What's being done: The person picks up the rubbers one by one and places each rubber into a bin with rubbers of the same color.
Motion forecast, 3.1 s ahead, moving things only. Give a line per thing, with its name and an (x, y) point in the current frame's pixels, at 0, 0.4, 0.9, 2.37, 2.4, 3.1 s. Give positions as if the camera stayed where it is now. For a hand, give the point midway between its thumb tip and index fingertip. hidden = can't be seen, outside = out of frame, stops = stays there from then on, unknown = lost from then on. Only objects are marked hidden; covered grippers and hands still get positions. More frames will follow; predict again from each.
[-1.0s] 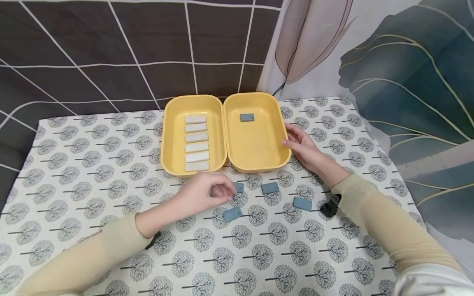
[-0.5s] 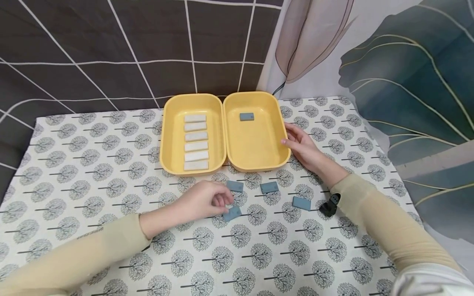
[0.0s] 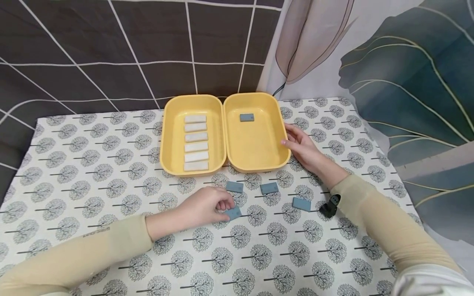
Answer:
blue rectangular rubber: (233, 213) (232, 213) (233, 215) (246, 164) (246, 161) (249, 125)
left hand: (234, 216) (234, 217) (236, 218) (248, 162) (248, 159) (250, 122)

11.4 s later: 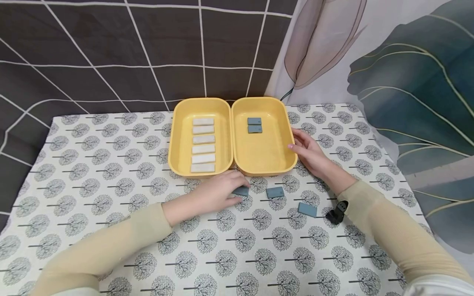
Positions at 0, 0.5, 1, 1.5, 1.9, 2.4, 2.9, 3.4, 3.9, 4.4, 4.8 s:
blue rectangular rubber: (241, 191) (242, 190) (242, 193) (243, 195) (243, 197) (245, 191) (248, 176) (246, 157) (247, 142) (249, 138) (251, 133)
left hand: (250, 194) (248, 189) (248, 193) (249, 196) (248, 199) (251, 192) (253, 177) (252, 158) (252, 142) (254, 136) (255, 129)

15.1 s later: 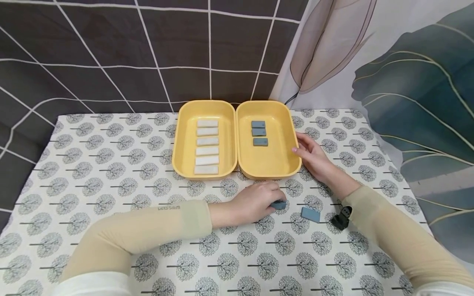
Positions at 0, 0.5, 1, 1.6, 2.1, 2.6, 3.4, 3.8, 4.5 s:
blue rectangular rubber: (278, 205) (277, 207) (277, 199) (272, 178) (268, 157) (268, 147) (262, 146) (263, 150) (262, 151)
left hand: (284, 208) (281, 210) (282, 203) (276, 179) (270, 156) (270, 146) (265, 144) (267, 148) (264, 149)

